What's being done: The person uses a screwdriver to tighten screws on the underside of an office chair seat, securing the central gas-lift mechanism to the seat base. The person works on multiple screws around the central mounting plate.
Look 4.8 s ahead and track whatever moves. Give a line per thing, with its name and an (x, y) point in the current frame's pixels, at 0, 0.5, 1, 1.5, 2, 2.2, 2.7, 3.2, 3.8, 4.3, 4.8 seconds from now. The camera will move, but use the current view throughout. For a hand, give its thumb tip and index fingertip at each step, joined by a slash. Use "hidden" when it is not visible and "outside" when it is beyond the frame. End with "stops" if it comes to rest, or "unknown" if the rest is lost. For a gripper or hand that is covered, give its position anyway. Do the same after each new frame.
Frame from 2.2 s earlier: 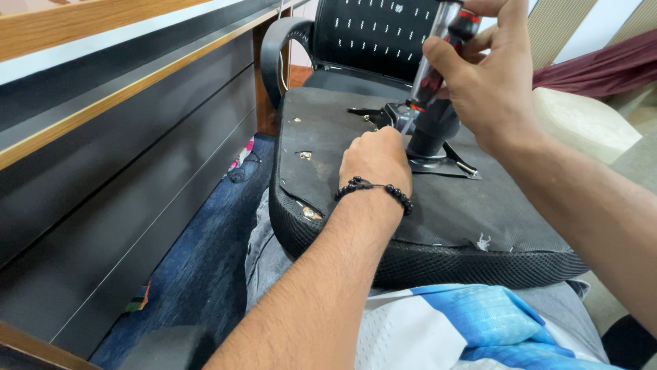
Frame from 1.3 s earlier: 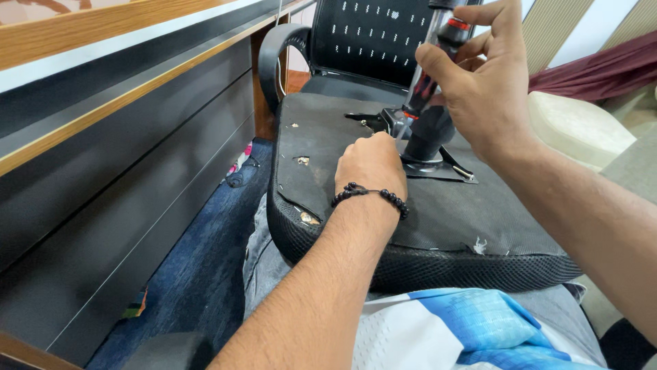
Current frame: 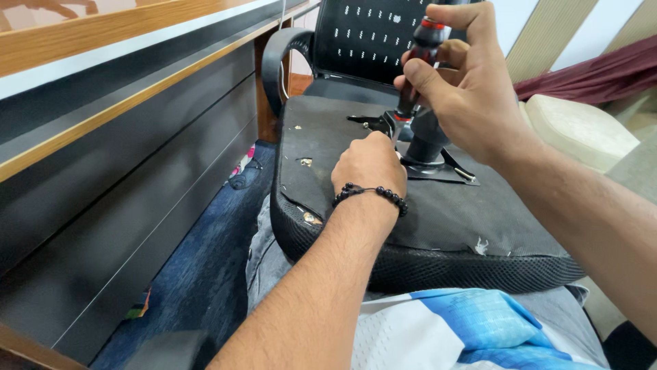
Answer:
red and black screwdriver: (411, 92) (425, 95) (419, 93) (429, 97) (481, 80) (609, 77) (599, 132) (586, 144) (563, 136) (506, 154) (506, 151)
left hand: (391, 159)/(385, 160) (398, 159)/(386, 161) (396, 159)/(386, 164) (397, 157)/(388, 162) (451, 147)/(433, 160) (465, 172)/(439, 175) (480, 188)/(479, 180) (469, 173)/(473, 170) (472, 167)/(476, 166) (465, 163)/(467, 151) (465, 163)/(471, 151)
right hand: (414, 71)/(434, 18) (420, 60)/(461, 19) (437, 63)/(449, 22) (428, 60)/(466, 24) (510, 56)/(507, 52) (627, 35)/(608, 52) (638, 64)/(615, 111) (576, 112)/(558, 149) (547, 124)/(546, 132) (489, 155)/(482, 160) (497, 158)/(489, 171)

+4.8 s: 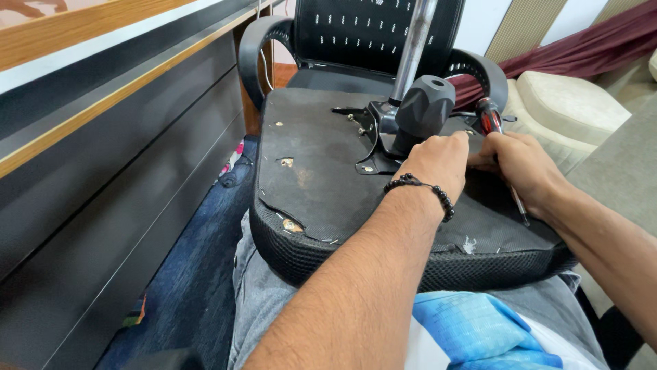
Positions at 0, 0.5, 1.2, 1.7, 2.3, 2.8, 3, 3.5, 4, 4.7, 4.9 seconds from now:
red and black screwdriver: (496, 139) (497, 134) (496, 135) (497, 138) (553, 125) (574, 107) (556, 105) (537, 92) (518, 83) (522, 107) (547, 115)
left hand: (453, 154)/(458, 141) (453, 160)/(456, 151) (468, 151)/(470, 149) (464, 161)/(470, 151) (466, 166)/(470, 159) (467, 161)/(467, 156) (465, 162)/(470, 156) (464, 160)/(467, 155) (477, 159)/(465, 155) (477, 169)/(469, 161) (468, 156)/(472, 156)
right hand: (486, 146)/(478, 160) (487, 144)/(479, 161) (487, 147)/(489, 160) (486, 149)/(477, 154) (576, 102)/(541, 114) (597, 93)/(582, 90) (575, 90)/(561, 87) (538, 79)/(541, 69) (516, 94)/(503, 79) (500, 120)/(524, 112) (523, 118)/(546, 110)

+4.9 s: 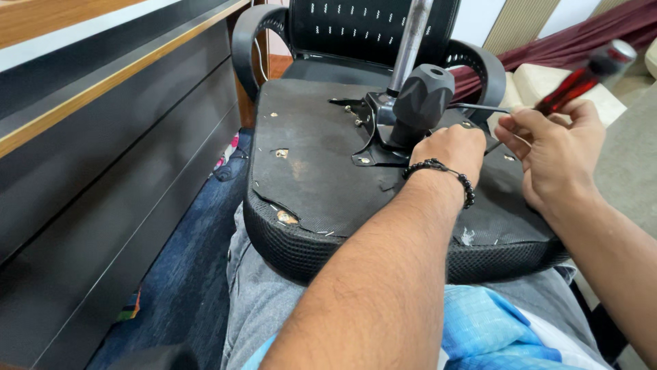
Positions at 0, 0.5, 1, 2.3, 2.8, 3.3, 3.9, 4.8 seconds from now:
red and black screwdriver: (546, 107) (559, 121) (561, 120) (535, 81) (516, 69) (511, 69) stops
right hand: (522, 110)/(545, 102) (572, 90)/(552, 105) (593, 88)/(562, 103) (566, 50)/(573, 9) (538, 52)/outside (538, 36)/outside (539, 34)/outside (543, 36)/outside

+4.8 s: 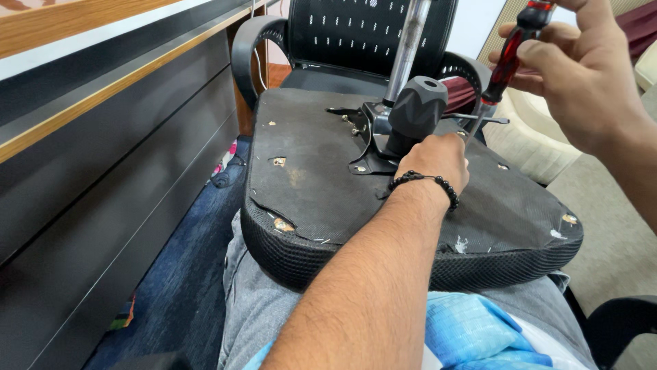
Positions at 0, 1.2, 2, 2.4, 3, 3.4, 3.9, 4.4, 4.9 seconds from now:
red and black screwdriver: (501, 79) (506, 82) (507, 79) (500, 79) (504, 80) (511, 81) (496, 78) (511, 89) (491, 78)
left hand: (462, 161)/(453, 156) (461, 161)/(455, 154) (465, 164)/(455, 158) (466, 164)/(455, 160) (460, 162)/(454, 158) (467, 161)/(456, 157) (479, 143)/(468, 140) (473, 159)/(468, 148) (466, 162)/(461, 151)
right hand: (532, 51)/(540, 2) (540, 47)/(551, 4) (519, 43)/(554, 4) (517, 43)/(550, 8) (540, 42)/outside (514, 30)/(555, 5) (531, 29)/(521, 7) (525, 8)/(517, 54) (521, 37)/(504, 47)

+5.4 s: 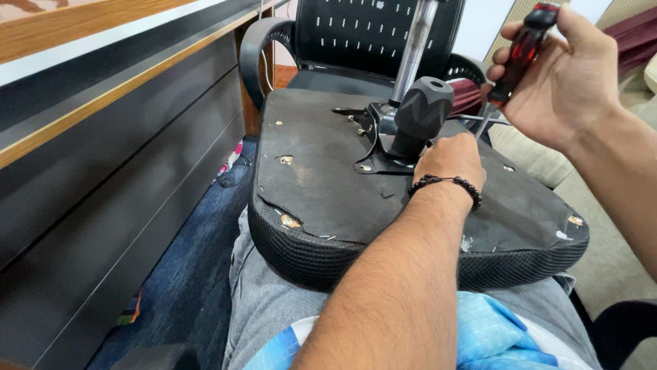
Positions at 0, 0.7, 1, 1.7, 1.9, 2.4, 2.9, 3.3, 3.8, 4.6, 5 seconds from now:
right hand: (562, 7)/(510, 34) (553, 8)/(521, 26) (558, 3)/(512, 22) (544, 2)/(516, 21) (555, 7)/(509, 26) (550, 6)/(526, 14) (560, 9)/(528, 27) (584, 4)/(533, 19) (559, 0)/(545, 16) (547, 15)/(529, 21) (580, 8)/(533, 22)

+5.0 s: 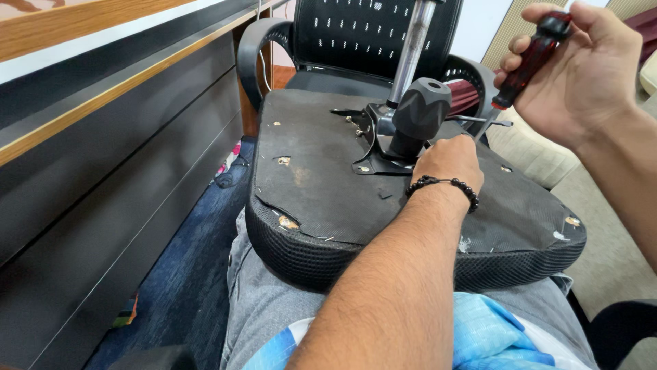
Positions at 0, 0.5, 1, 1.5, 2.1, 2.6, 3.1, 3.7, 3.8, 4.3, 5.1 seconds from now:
right hand: (576, 9)/(530, 24) (564, 2)/(547, 26) (555, 12)/(536, 22) (547, 18)/(518, 30) (561, 10)/(538, 30) (578, 13)/(527, 29) (591, 5)/(538, 27) (584, 2)/(530, 25) (585, 5)/(525, 24) (569, 1)/(546, 29) (571, 4)/(515, 17)

